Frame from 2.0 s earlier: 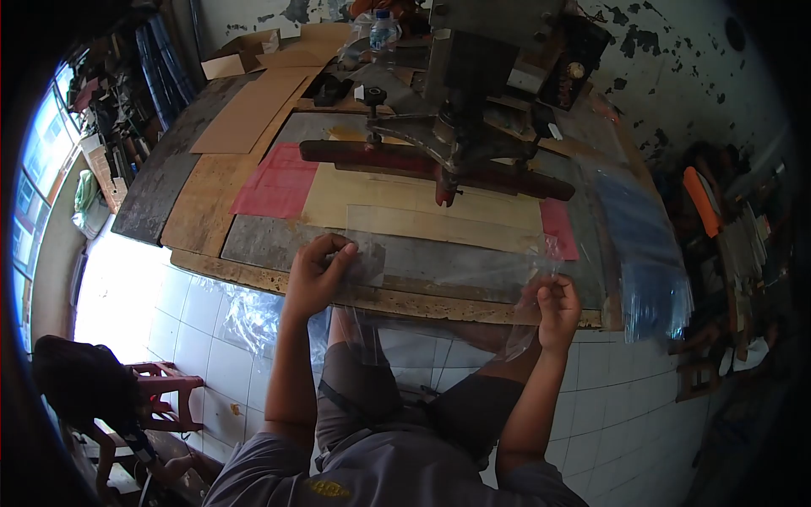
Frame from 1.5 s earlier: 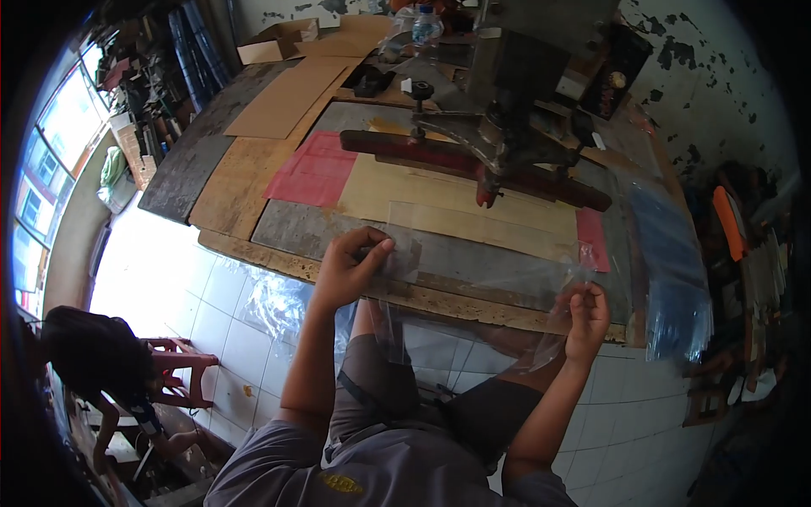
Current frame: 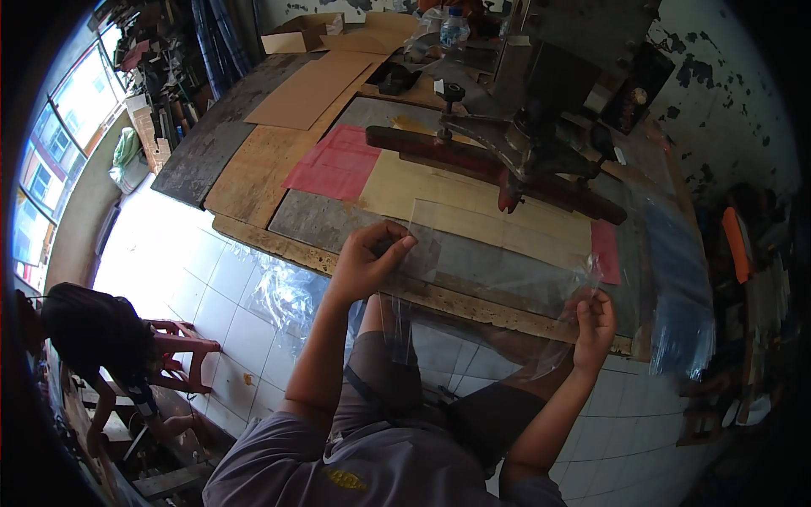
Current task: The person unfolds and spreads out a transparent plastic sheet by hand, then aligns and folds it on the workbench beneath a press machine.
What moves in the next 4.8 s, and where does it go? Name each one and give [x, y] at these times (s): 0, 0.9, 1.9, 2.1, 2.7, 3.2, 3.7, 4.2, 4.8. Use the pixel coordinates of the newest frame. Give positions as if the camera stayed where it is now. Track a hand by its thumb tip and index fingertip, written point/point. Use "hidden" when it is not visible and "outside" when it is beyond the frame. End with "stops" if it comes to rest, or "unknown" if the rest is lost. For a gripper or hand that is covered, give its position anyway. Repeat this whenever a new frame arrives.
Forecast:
left hand: [410, 243]/[406, 243] [411, 244]/[399, 188] [412, 248]/[407, 196] [411, 249]/[407, 198] [409, 248]/[404, 198] [414, 250]/[414, 206] [412, 249]/[414, 207] [413, 250]/[413, 206] [413, 250]/[406, 197]

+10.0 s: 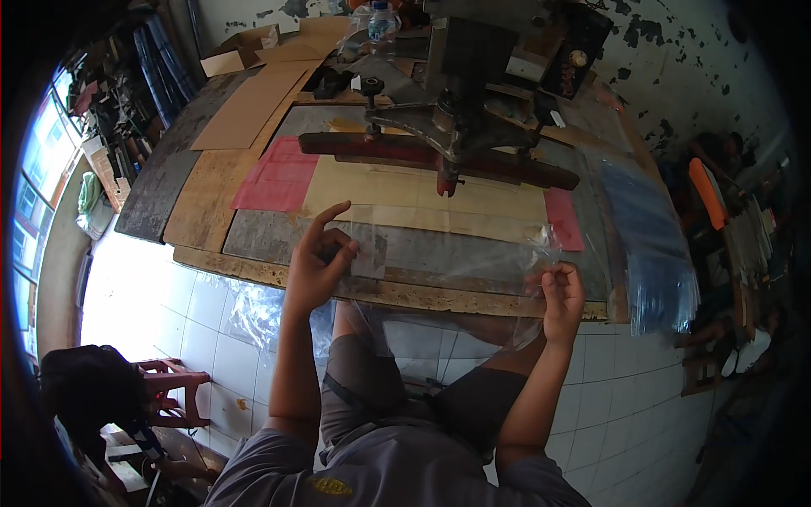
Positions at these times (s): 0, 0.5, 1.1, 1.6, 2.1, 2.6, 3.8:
right hand: [547, 275]/[548, 269] [554, 270]/[552, 266] [558, 268]/[553, 265] stops

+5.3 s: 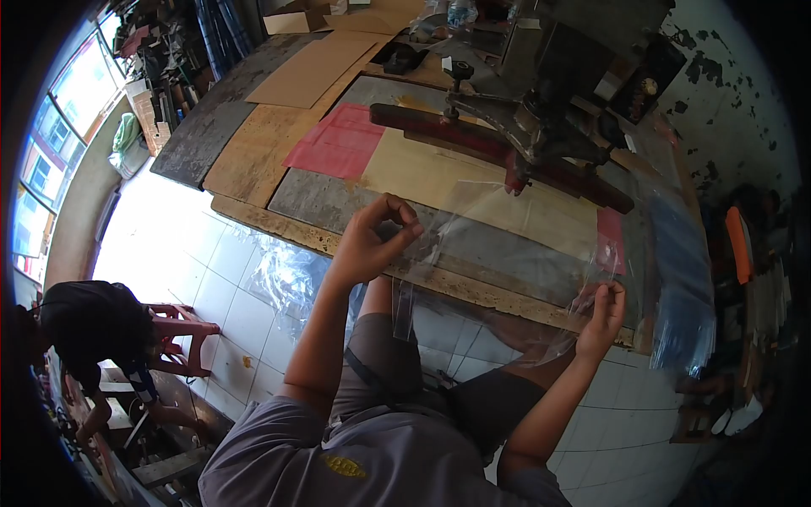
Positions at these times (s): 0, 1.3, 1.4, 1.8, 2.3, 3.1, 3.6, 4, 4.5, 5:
transparent plastic sheet: [502, 270] [502, 271] [502, 271] [501, 275] [492, 290] [466, 336] [462, 343] [447, 349] [455, 378] [454, 376]
left hand: [417, 230]/[406, 223] [417, 229]/[410, 224] [417, 228]/[410, 224] [419, 235]/[414, 231] [413, 320]/[472, 331] [513, 413]/[547, 380] [497, 384]/[502, 381] [486, 363]/[490, 361] [486, 368]/[514, 356] [491, 366]/[507, 346]
right hand: [605, 287]/[601, 284] [603, 287]/[600, 284] [603, 288]/[600, 284] [601, 287]/[598, 284] [588, 298]/[587, 293] [557, 369]/[557, 360] [535, 375]/[535, 357] [507, 369]/[499, 363] [510, 394]/[541, 348] [515, 359]/[530, 343]

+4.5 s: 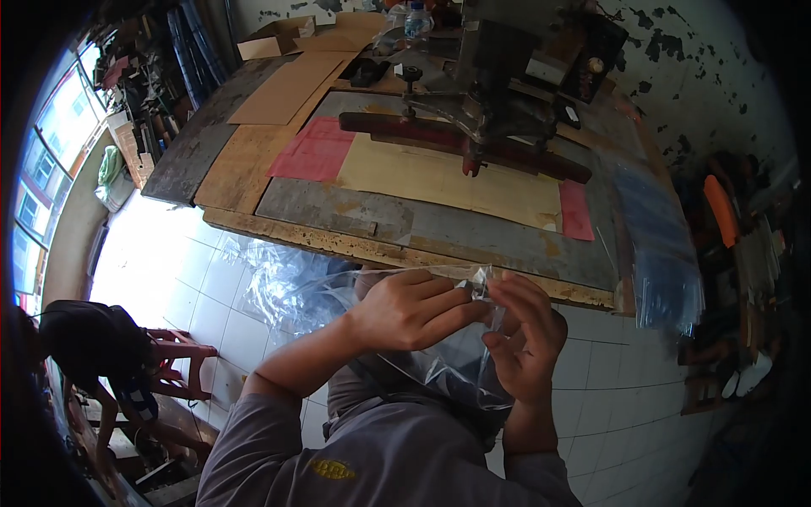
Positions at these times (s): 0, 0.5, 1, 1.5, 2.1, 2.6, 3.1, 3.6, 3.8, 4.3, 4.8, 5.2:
transparent plastic sheet: [427, 327] [429, 330] [441, 318] [442, 325] [449, 320] [463, 283] [460, 278] stops
left hand: [457, 318]/[479, 301] [461, 317]/[472, 295] [426, 298]/[431, 290] [421, 302]/[451, 278] [421, 292]/[421, 279] [404, 221]/[407, 215] [399, 212]/[399, 192] [399, 210]/[394, 207] [398, 209]/[395, 205] [394, 207]/[399, 202] [392, 205]/[397, 202] [391, 201]/[396, 199]
right hand: [478, 333]/[502, 291] [484, 310]/[495, 293] [500, 294]/[512, 285] [504, 292]/[514, 287] [519, 286]/[527, 281] [561, 234]/[557, 235] [550, 228]/[547, 233] [552, 229]/[549, 233] [551, 229]/[548, 232] [548, 231]/[546, 232] [550, 233]/[548, 230] [546, 238]/[539, 230]

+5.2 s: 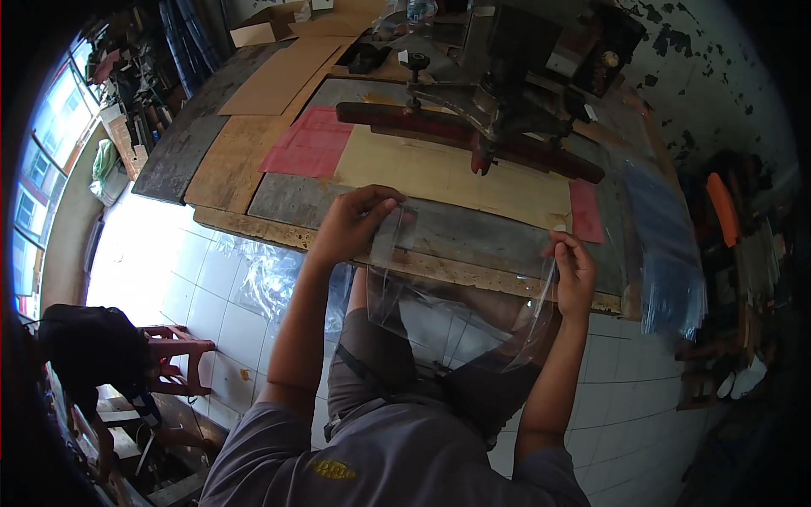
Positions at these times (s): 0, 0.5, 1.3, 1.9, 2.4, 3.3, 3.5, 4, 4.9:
transparent plastic sheet: [464, 281] [454, 284] [449, 283] [452, 283] [455, 276] [451, 273] [451, 274] [454, 272] [457, 266]
left hand: [393, 203]/[399, 199] [390, 202]/[394, 185] [388, 199]/[391, 183] stops
right hand: [559, 244]/[551, 235] [551, 252]/[549, 245] [535, 260]/[533, 240] [551, 262]/[557, 259] [555, 254]/[564, 254] [555, 257]/[560, 258] [556, 258]/[562, 260] [559, 256]/[564, 259] [565, 251]/[567, 246]

